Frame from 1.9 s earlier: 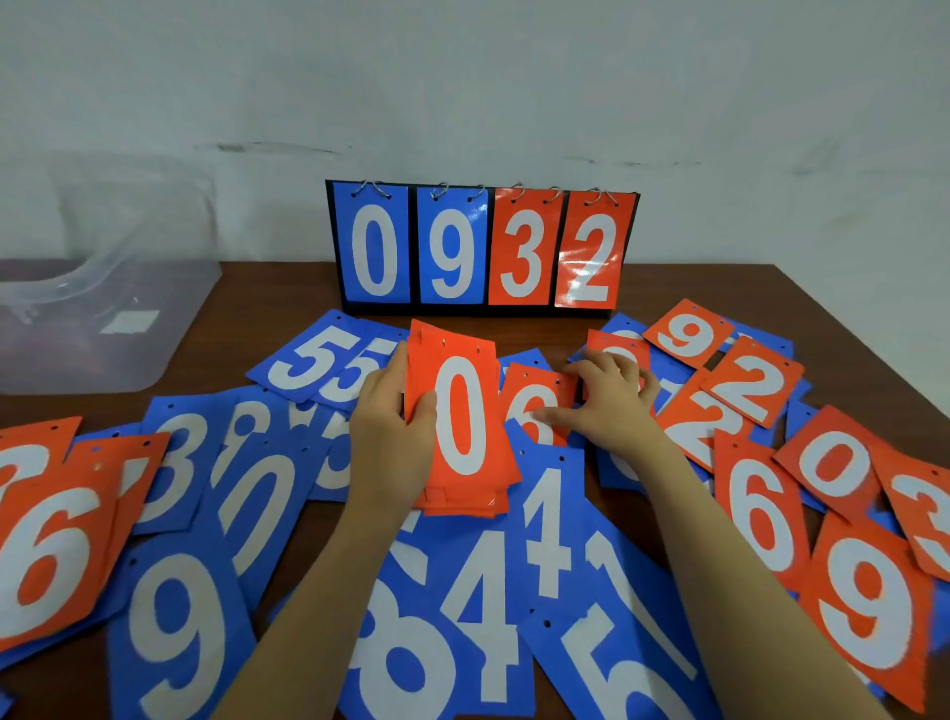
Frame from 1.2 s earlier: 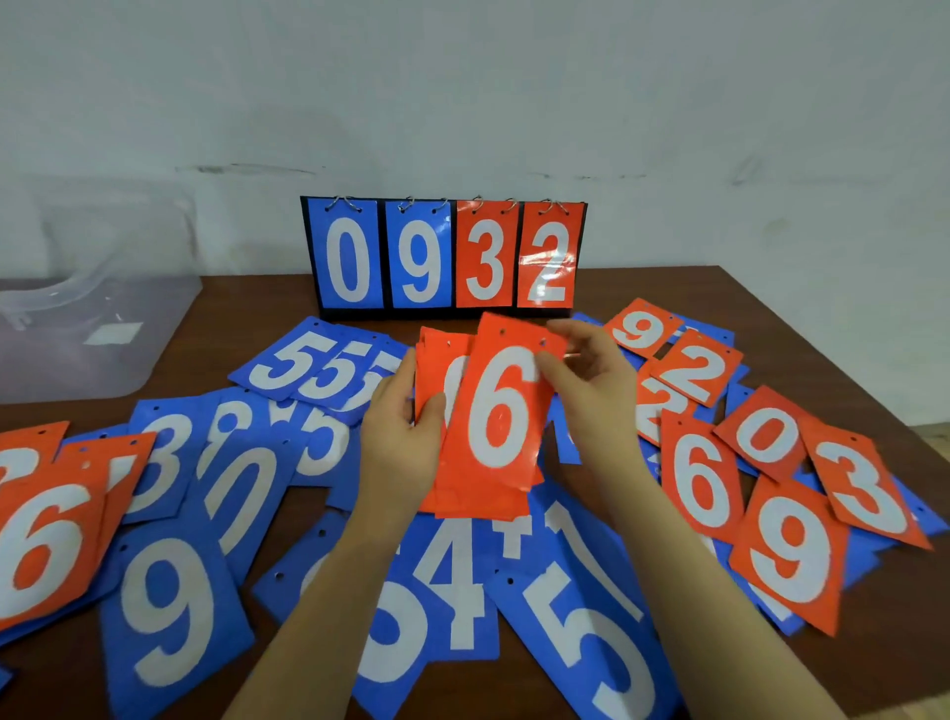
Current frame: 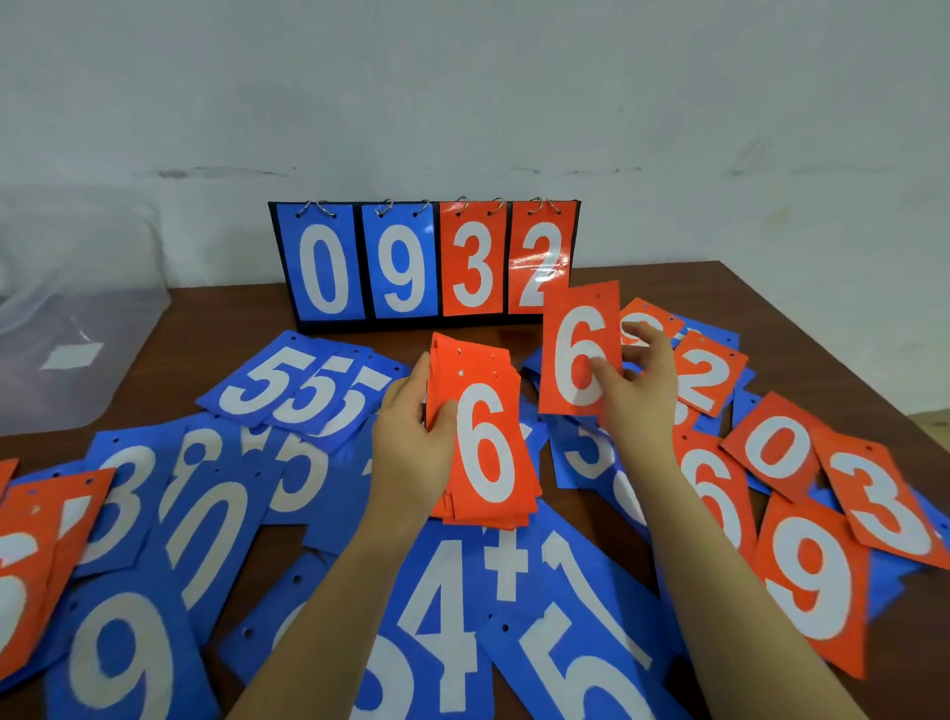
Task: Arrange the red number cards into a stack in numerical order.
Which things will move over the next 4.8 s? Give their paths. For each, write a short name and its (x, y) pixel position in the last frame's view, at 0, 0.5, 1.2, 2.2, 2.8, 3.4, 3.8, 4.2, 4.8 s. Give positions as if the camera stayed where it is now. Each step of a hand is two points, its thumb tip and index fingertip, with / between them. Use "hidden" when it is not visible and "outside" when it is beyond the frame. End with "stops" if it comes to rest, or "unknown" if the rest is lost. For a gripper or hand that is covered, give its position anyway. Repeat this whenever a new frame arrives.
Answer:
stack of red number cards: (479, 432) (497, 497) (531, 496) (488, 494) (555, 545) (588, 543) (545, 520) (573, 509) (513, 468)
red 6 card: (580, 350) (519, 471) (527, 479) (485, 481) hidden hidden hidden hidden hidden
red 6 card: (714, 493) (714, 493) (636, 497) (609, 429) (559, 561) (593, 553) (549, 537) hidden hidden
red 9 card: (812, 578) (812, 578) (812, 578) (812, 578) (726, 594) (717, 564) (694, 550) (599, 547) (529, 492)
red 2 card: (661, 423) (661, 423) (661, 423) (661, 423) (661, 423) (661, 423) (661, 423) (661, 423) (608, 461)
left hand: (448, 393)/(426, 348) (460, 452)/(433, 398) (495, 451)/(463, 396) (455, 450)/(422, 389) (518, 494)/(480, 423) (561, 492)/(531, 421) (520, 474)/(492, 403) (562, 466)/(518, 381) (488, 430)/(461, 378)
right hand: (598, 348)/(629, 321) (542, 467)/(570, 424) (617, 489)/(613, 457) (659, 417)/(682, 381) (662, 508)/(678, 482) (717, 538)/(765, 499) (730, 465)/(762, 425) (600, 449)/(619, 410) (601, 472)/(582, 458)

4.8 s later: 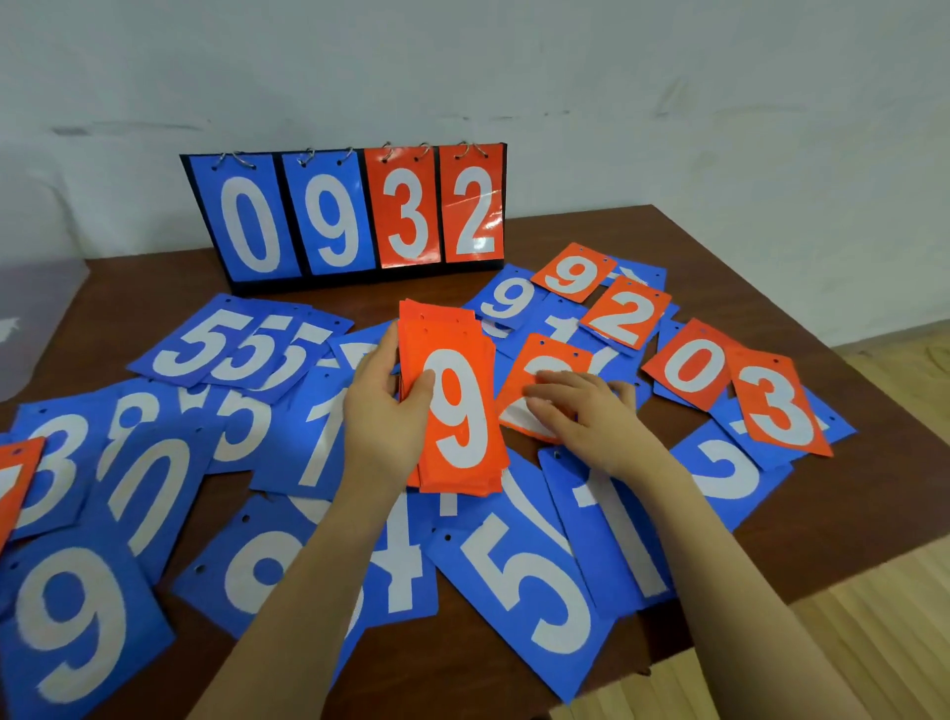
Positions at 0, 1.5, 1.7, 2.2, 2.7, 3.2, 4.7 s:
stack of red number cards: (450, 398) (525, 421) (565, 418) (539, 412) (481, 413) (481, 408) (458, 416)
red 2 card: (540, 387) (537, 431) (581, 425) (556, 417) (493, 419) (490, 413) hidden
red 3 card: (776, 402) (776, 402) (776, 402) (715, 398) (607, 390) (584, 375) (468, 412)
red 0 card: (695, 364) (695, 364) (700, 363) (623, 379) (558, 408) (556, 413) (564, 404)
left hand: (423, 364)/(394, 318) (505, 377)/(462, 312) (541, 374)/(508, 316) (511, 368)/(476, 317) (449, 374)/(414, 325) (449, 371)/(413, 319) (422, 381)/(375, 331)
right hand: (533, 396)/(519, 388) (554, 362)/(564, 325) (659, 354)/(674, 331) (630, 397)/(623, 372) (583, 380)/(626, 354) (603, 357)/(613, 330) (553, 400)/(594, 375)

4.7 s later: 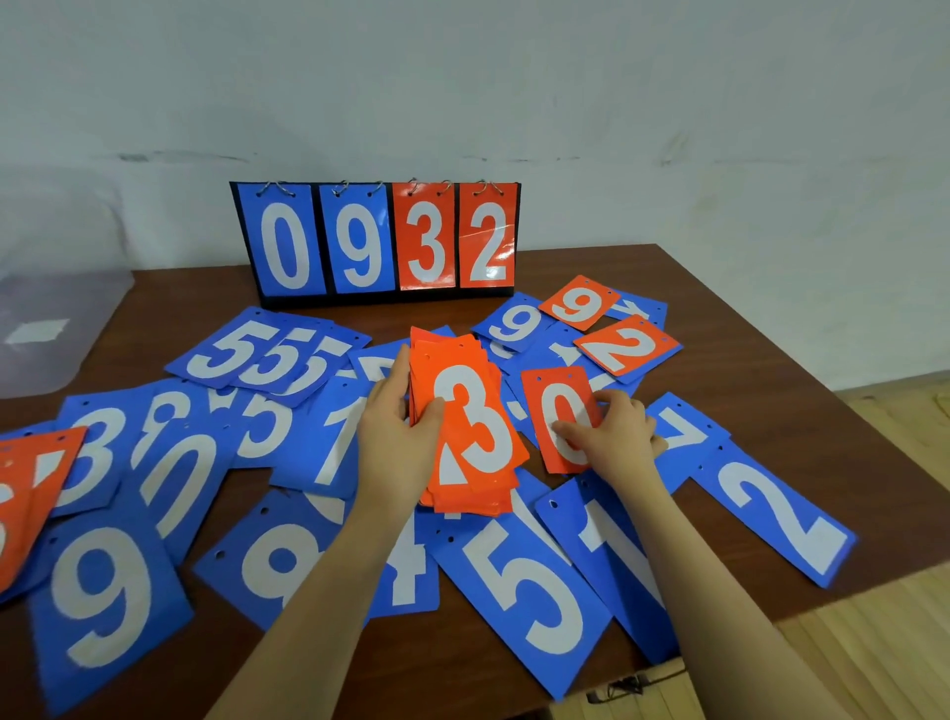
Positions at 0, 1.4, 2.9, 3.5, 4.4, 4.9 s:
stack of red number cards: (465, 423) (482, 407) (474, 360) (472, 379) (500, 314) (484, 314)
red 0 card: (564, 420) (482, 402) (472, 356) (459, 363) hidden hidden
red 2 card: (626, 346) (626, 346) (559, 353) (529, 356) (505, 312) (490, 312)
red 9 card: (579, 301) (579, 301) (579, 301) (576, 301) (572, 301) (560, 284)
left hand: (433, 389)/(393, 341) (469, 375)/(411, 310) (461, 332)/(421, 282) (460, 331)/(425, 275) (486, 283)/(461, 244) (470, 285)/(441, 241)
right hand: (554, 416)/(594, 395) (516, 378)/(523, 349) (586, 321)/(589, 303) (563, 298)/(570, 266) (576, 294)/(612, 295) (593, 271)/(602, 257)

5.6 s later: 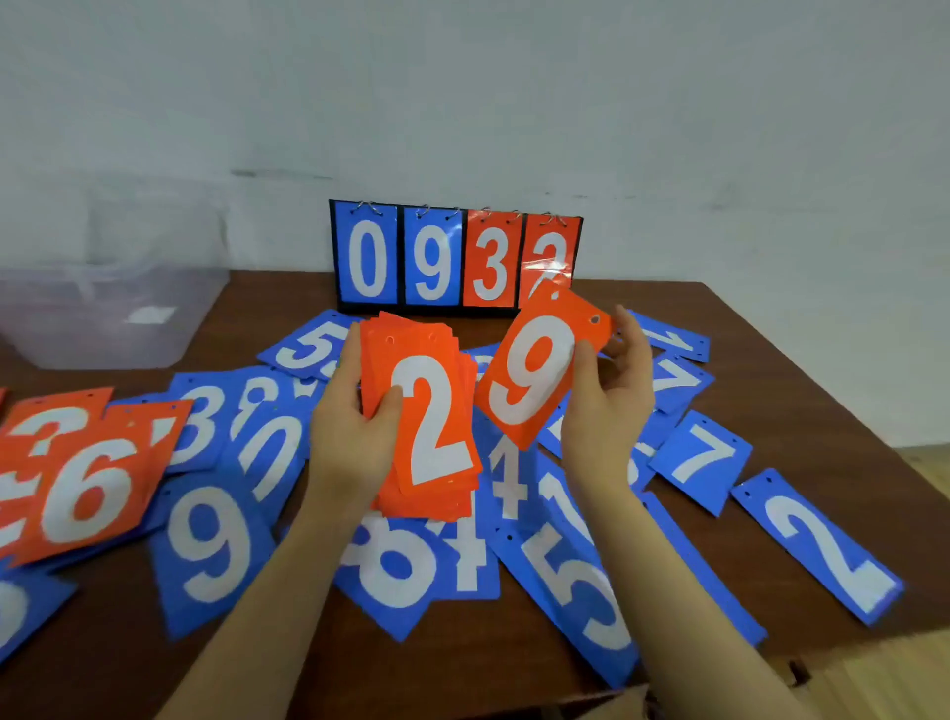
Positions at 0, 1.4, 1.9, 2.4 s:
stack of red number cards: (420, 416) hidden hidden outside
red 9 card: (537, 364) hidden hidden outside
red 6 card: hidden (112, 487) (95, 479) (55, 455)
right hand: (590, 338)/(619, 307) (82, 482)/(123, 419) (93, 458)/(101, 416) (77, 395)/(103, 340)

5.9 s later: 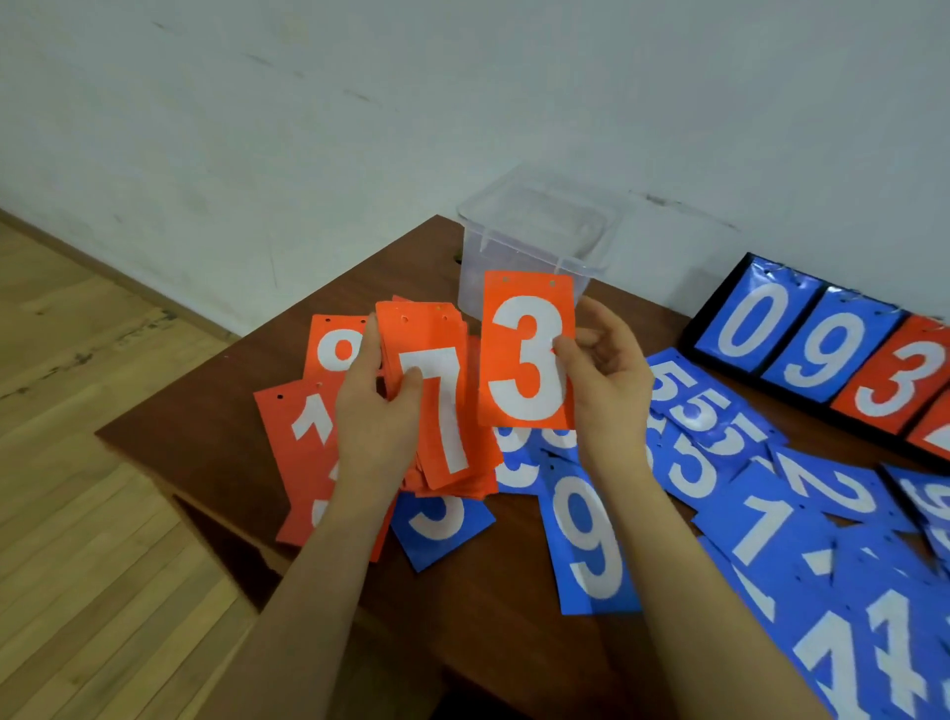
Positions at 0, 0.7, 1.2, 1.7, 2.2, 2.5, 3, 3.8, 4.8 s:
stack of red number cards: (433, 401) (302, 430) (223, 457) (290, 439) (345, 451) (318, 432) (330, 432) (412, 437) (187, 456)
red 3 card: (527, 350) (294, 428) (221, 459) (287, 441) hidden hidden hidden hidden hidden
red 5 card: (315, 505) (315, 505) (339, 476) (393, 395) (321, 473) (292, 439) (311, 432) hidden hidden
red 2 card: hidden hidden hidden (411, 451) (429, 427) (436, 416) (456, 397) (418, 410) (186, 438)
red 1 card: (304, 430) (304, 430) (304, 430) (304, 430) (304, 430) (304, 430) (304, 430) (304, 430) (334, 398)
left hand: (415, 363)/(383, 316) (270, 388)/(196, 333) (192, 409)/(125, 362) (269, 393)/(200, 333) (337, 407)/(272, 343) (288, 388)/(234, 343) (300, 386)/(247, 343) (395, 396)/(335, 347) (150, 409)/(103, 363)
right hand: (563, 339)/(579, 302) (394, 396)/(415, 379) (372, 432)/(408, 396) (492, 324)/(509, 291) (380, 378)/(387, 346) (422, 400)/(471, 388) (462, 395)/(485, 375) (446, 414)/(462, 369) (350, 382)/(372, 357)

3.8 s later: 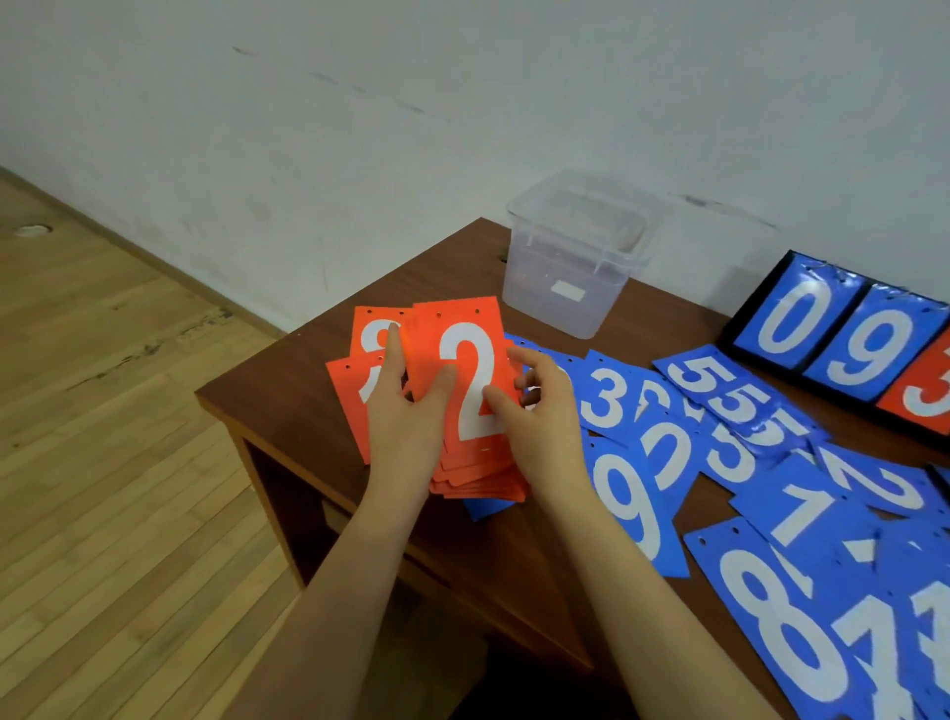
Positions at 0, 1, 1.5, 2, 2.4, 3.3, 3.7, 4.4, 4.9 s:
stack of red number cards: (463, 401) (274, 407) (381, 375) (428, 369) (370, 367) (386, 360) (420, 370) (315, 382) (313, 387)
red 2 card: (468, 379) (273, 392) (380, 358) hidden hidden hidden hidden hidden hidden
red 1 card: (358, 395) (384, 369) (488, 296) (428, 357) (367, 351) (384, 343) hidden hidden hidden
red 1 card: (439, 330) (439, 330) (439, 330) (445, 340) (448, 346) (485, 316) (458, 355) (312, 371) (313, 378)
red 9 card: (378, 334) (378, 334) hidden hidden hidden hidden hidden (396, 348) (413, 350)
blue 3 card: (488, 505) (488, 505) (496, 421) hidden hidden hidden (619, 445) stops
left hand: (450, 363)/(397, 320) (248, 365)/(212, 326) (365, 334)/(317, 287) (419, 334)/(368, 290) (355, 335)/(297, 294) (369, 321)/(318, 281) (400, 335)/(354, 282) (277, 348)/(232, 315) (278, 356)/(239, 321)
right hand: (492, 382)/(508, 344) (405, 357)/(425, 335) (518, 292)/(546, 276) (459, 343)/(465, 323) (448, 342)/(498, 331) (497, 315)/(514, 265) (461, 349)/(478, 293) (377, 358)/(427, 344) (403, 361)/(424, 337)

